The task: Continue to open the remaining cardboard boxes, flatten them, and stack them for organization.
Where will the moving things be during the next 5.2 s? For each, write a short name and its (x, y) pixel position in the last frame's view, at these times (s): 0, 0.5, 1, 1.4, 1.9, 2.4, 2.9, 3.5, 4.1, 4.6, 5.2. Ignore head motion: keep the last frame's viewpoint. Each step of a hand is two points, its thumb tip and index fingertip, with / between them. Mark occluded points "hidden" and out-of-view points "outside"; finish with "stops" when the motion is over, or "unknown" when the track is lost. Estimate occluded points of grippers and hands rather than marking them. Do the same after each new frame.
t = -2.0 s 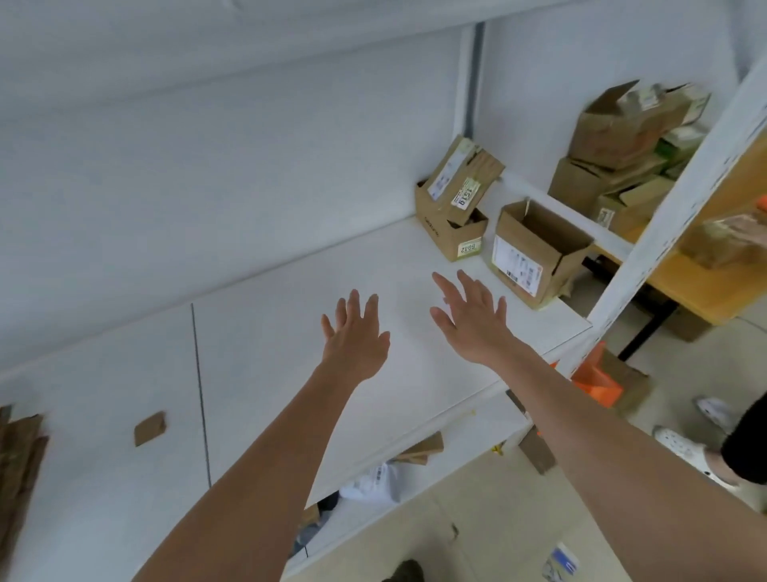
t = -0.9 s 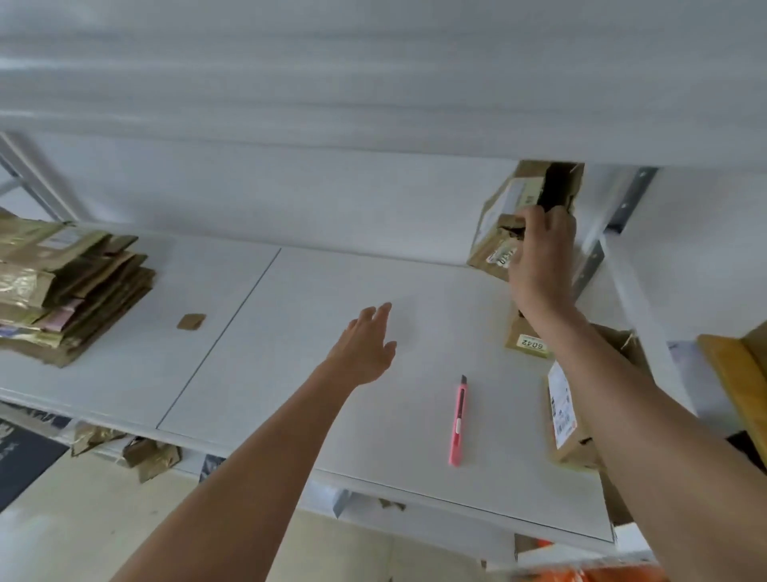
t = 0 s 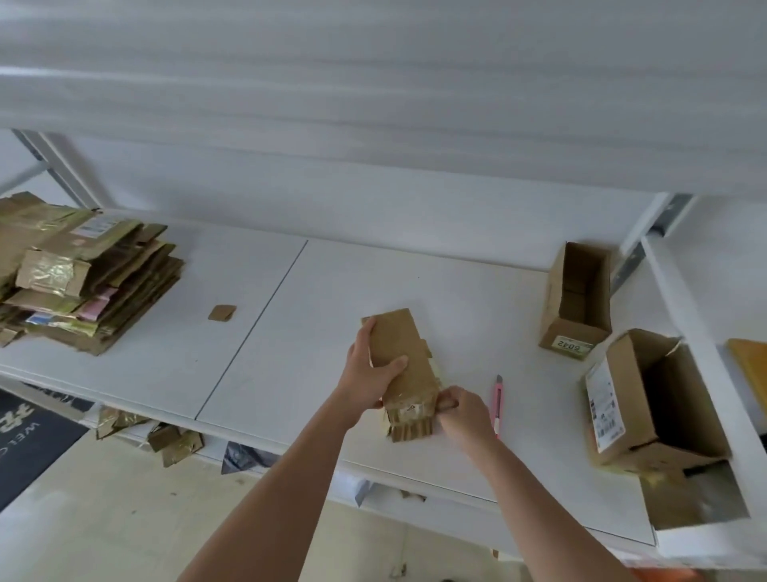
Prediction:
small brown cardboard box: (401, 370) (393, 389) (382, 389) (383, 395) (376, 395) (374, 399) (375, 399) (376, 399) stops
pink utility knife: (496, 406) (496, 406) (473, 426) (465, 368) (392, 362) (391, 360) (396, 351) (388, 357) (396, 367) (413, 386) (436, 400)
left hand: (406, 355)/(380, 318) (382, 372)/(369, 336) (370, 377)/(343, 337) (374, 385)/(344, 349) (377, 384)/(346, 346) (375, 384)/(345, 347) (376, 383)/(345, 345) (364, 387)/(346, 346) (368, 384)/(346, 346) stops
right hand: (443, 416)/(430, 402) (406, 380)/(396, 376) (491, 437)/(488, 419) (444, 359)/(453, 366) (378, 353)/(377, 352) (378, 353)/(376, 353) (380, 343)/(385, 349) (374, 346)/(384, 355) (380, 356)/(391, 365) (391, 375)/(405, 386) (415, 389)/(429, 402)

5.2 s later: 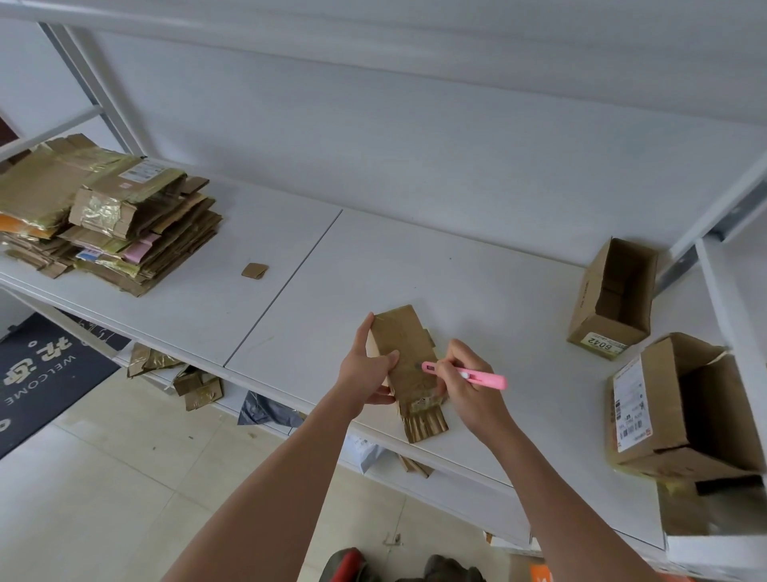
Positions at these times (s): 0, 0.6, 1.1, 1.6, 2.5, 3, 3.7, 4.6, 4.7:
small brown cardboard box: (407, 368) (408, 367) (406, 360) (408, 352) (410, 355) (413, 355) (396, 372) (386, 373) (385, 374)
pink utility knife: (464, 374) (507, 401) (558, 398) (582, 379) (592, 395) (616, 417) (578, 386) (522, 396) (514, 397)
left hand: (395, 353)/(375, 314) (392, 352)/(375, 314) (405, 360)/(360, 341) (414, 356)/(407, 316) (414, 358)/(406, 317) (429, 351)/(387, 332) (398, 344)/(389, 311) (395, 379)/(390, 322) (394, 379)/(389, 322)
right hand: (440, 363)/(454, 377) (474, 390)/(483, 411) (480, 376)/(485, 388) (484, 359)/(486, 363) (472, 376)/(474, 386) (491, 383)/(490, 391) (467, 355)/(466, 361) (453, 369)/(452, 381) (452, 370)/(453, 383)

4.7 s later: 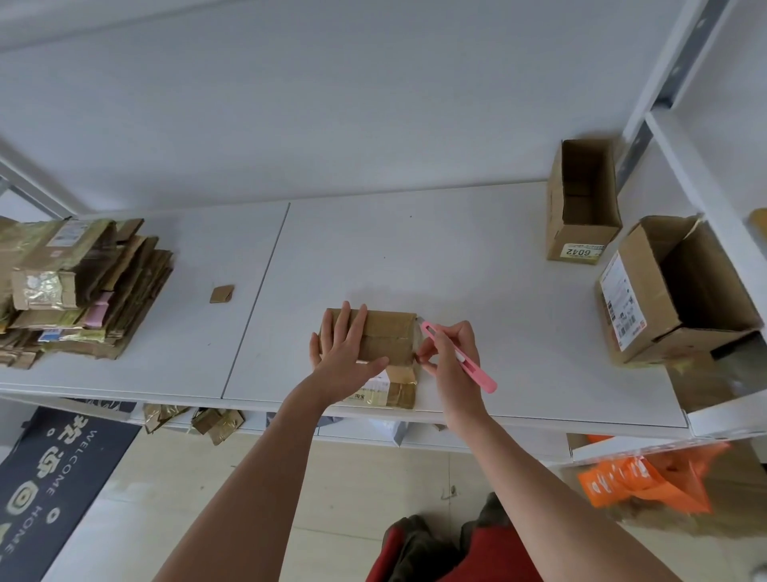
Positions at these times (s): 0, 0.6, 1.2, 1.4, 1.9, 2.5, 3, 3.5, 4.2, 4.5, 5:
small brown cardboard box: (375, 354) (377, 354) (378, 353) (381, 354) (360, 359) (356, 357) (366, 349) (348, 321) (361, 317) (369, 316) (376, 338)
pink utility knife: (458, 355) (443, 397) (443, 413) (454, 363) (424, 359) stops
left hand: (385, 356)/(363, 302) (384, 357)/(362, 305) (386, 354)/(364, 303) (380, 339)/(363, 302) (364, 346)/(293, 344) (354, 356)/(338, 330) (347, 355)/(328, 333) (353, 328)/(332, 314) (321, 348)/(336, 344) (334, 332)/(342, 339) (350, 313)/(298, 293)
right hand: (436, 329)/(440, 342) (433, 358)/(437, 371) (433, 370)/(442, 382) (468, 341)/(460, 335) (379, 327)/(366, 306) (363, 343)/(379, 330) (385, 315)/(400, 331) (390, 329)/(385, 342) (414, 326)/(413, 273) (394, 314)/(405, 278) (419, 303)/(427, 327)

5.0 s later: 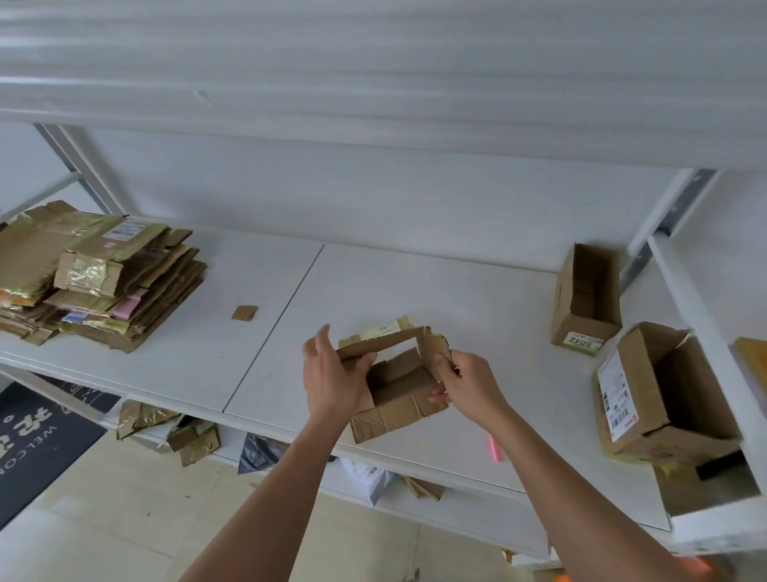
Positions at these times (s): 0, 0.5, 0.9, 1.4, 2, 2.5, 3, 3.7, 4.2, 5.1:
small brown cardboard box: (393, 380) (382, 376) (376, 401) (372, 397) (369, 394) (384, 397) (380, 398) (358, 427) stops
pink utility knife: (494, 446) (494, 446) (494, 446) (494, 446) (494, 446) (494, 446) (494, 446) (494, 446) (494, 446) (379, 313)
taped cardboard box with large white label: (663, 394) (663, 394) (663, 394) (663, 394) (663, 394) (663, 394) (666, 382) (393, 324) (375, 364) (378, 365)
left hand: (372, 353)/(328, 325) (325, 399)/(339, 359) (333, 420)/(328, 409) (359, 398)/(347, 362) (362, 395)/(346, 362) (389, 383)/(392, 349) (423, 387)/(436, 362) (328, 297)/(343, 297) (362, 340)/(331, 311) (351, 332)/(329, 312)
right hand: (436, 357)/(439, 380) (437, 378)/(414, 366) (401, 415)/(410, 418) (376, 410)/(396, 405) (375, 403)/(392, 379) (443, 393)/(437, 364) (608, 404)/(670, 378) (433, 359)/(421, 357) (432, 383)/(443, 378) (378, 294)/(373, 303)

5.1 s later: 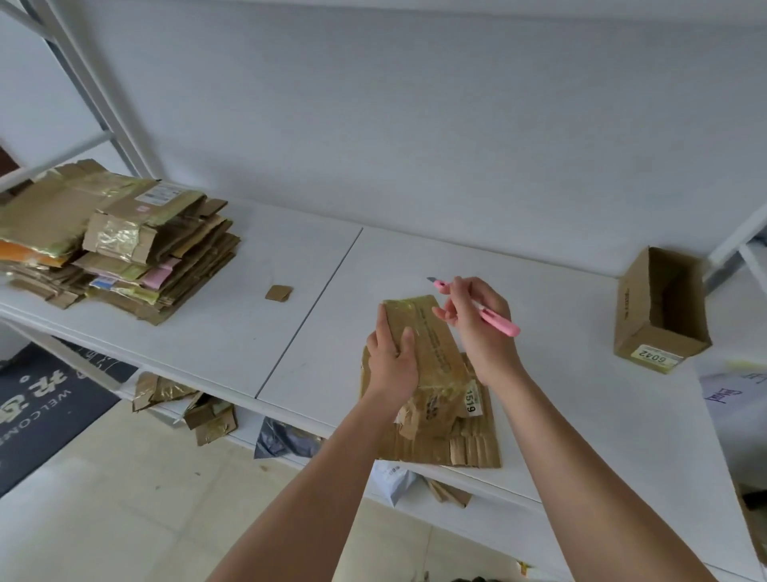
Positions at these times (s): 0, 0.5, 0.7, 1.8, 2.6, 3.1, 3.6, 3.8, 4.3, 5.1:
pink utility knife: (476, 307) (450, 328) (449, 326) (457, 336) (488, 400) (493, 416) (522, 454) (538, 412) (525, 369) (528, 368)
taped cardboard box with large white label: (422, 362) (423, 365) (423, 365) (427, 366) (422, 364) (422, 366) (421, 363) (435, 342) (424, 357) (424, 357)
left hand: (408, 325)/(381, 301) (403, 327)/(381, 304) (404, 327)/(380, 304) (402, 331)/(381, 307) (400, 332)/(382, 307) (401, 331)/(383, 306) (398, 326)/(387, 289) (413, 321)/(386, 288) (439, 343)/(434, 299) (460, 367)/(434, 305)
right hand: (450, 285)/(442, 295) (430, 311)/(431, 315) (429, 309)/(429, 312) (431, 322)/(436, 334) (455, 381)/(457, 396) (459, 391)/(464, 408) (498, 414)/(496, 413) (523, 372)/(521, 372) (508, 335)/(503, 341) (502, 338)/(501, 349)

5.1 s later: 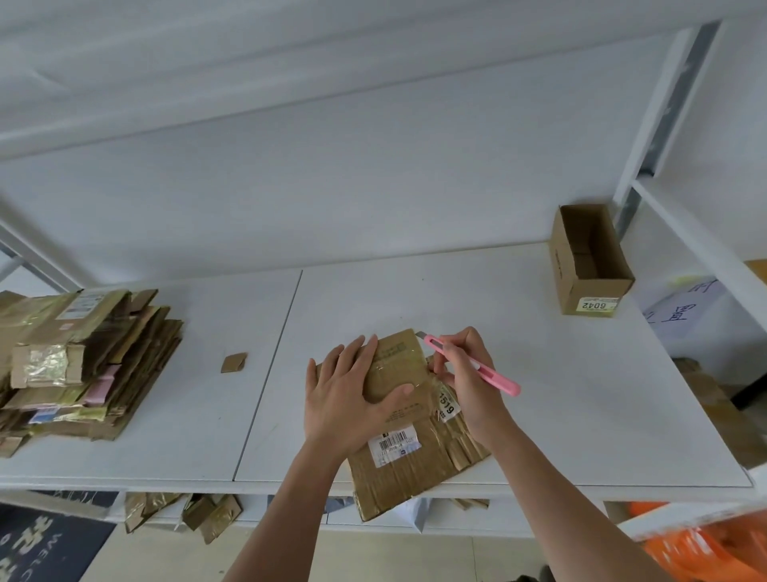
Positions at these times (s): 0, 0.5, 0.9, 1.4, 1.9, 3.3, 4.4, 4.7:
pink utility knife: (470, 364) (482, 375) (490, 390) (494, 397) (495, 399) (466, 397) (489, 399) (474, 400)
taped cardboard box with large white label: (383, 382) (386, 382) (386, 382) (387, 382) (387, 385) (377, 391) stops
left hand: (408, 384)/(372, 329) (406, 384)/(376, 329) (408, 383)/(376, 329) (408, 383)/(377, 331) (408, 385)/(376, 331) (375, 333)/(316, 315) (396, 388)/(356, 336) (382, 372)/(363, 345)
right hand: (441, 342)/(444, 352) (456, 360)/(462, 371) (456, 373)/(463, 382) (459, 377)/(463, 387) (460, 378)/(465, 388) (439, 368)/(440, 375) (458, 371)/(460, 381) (443, 373)/(444, 384)

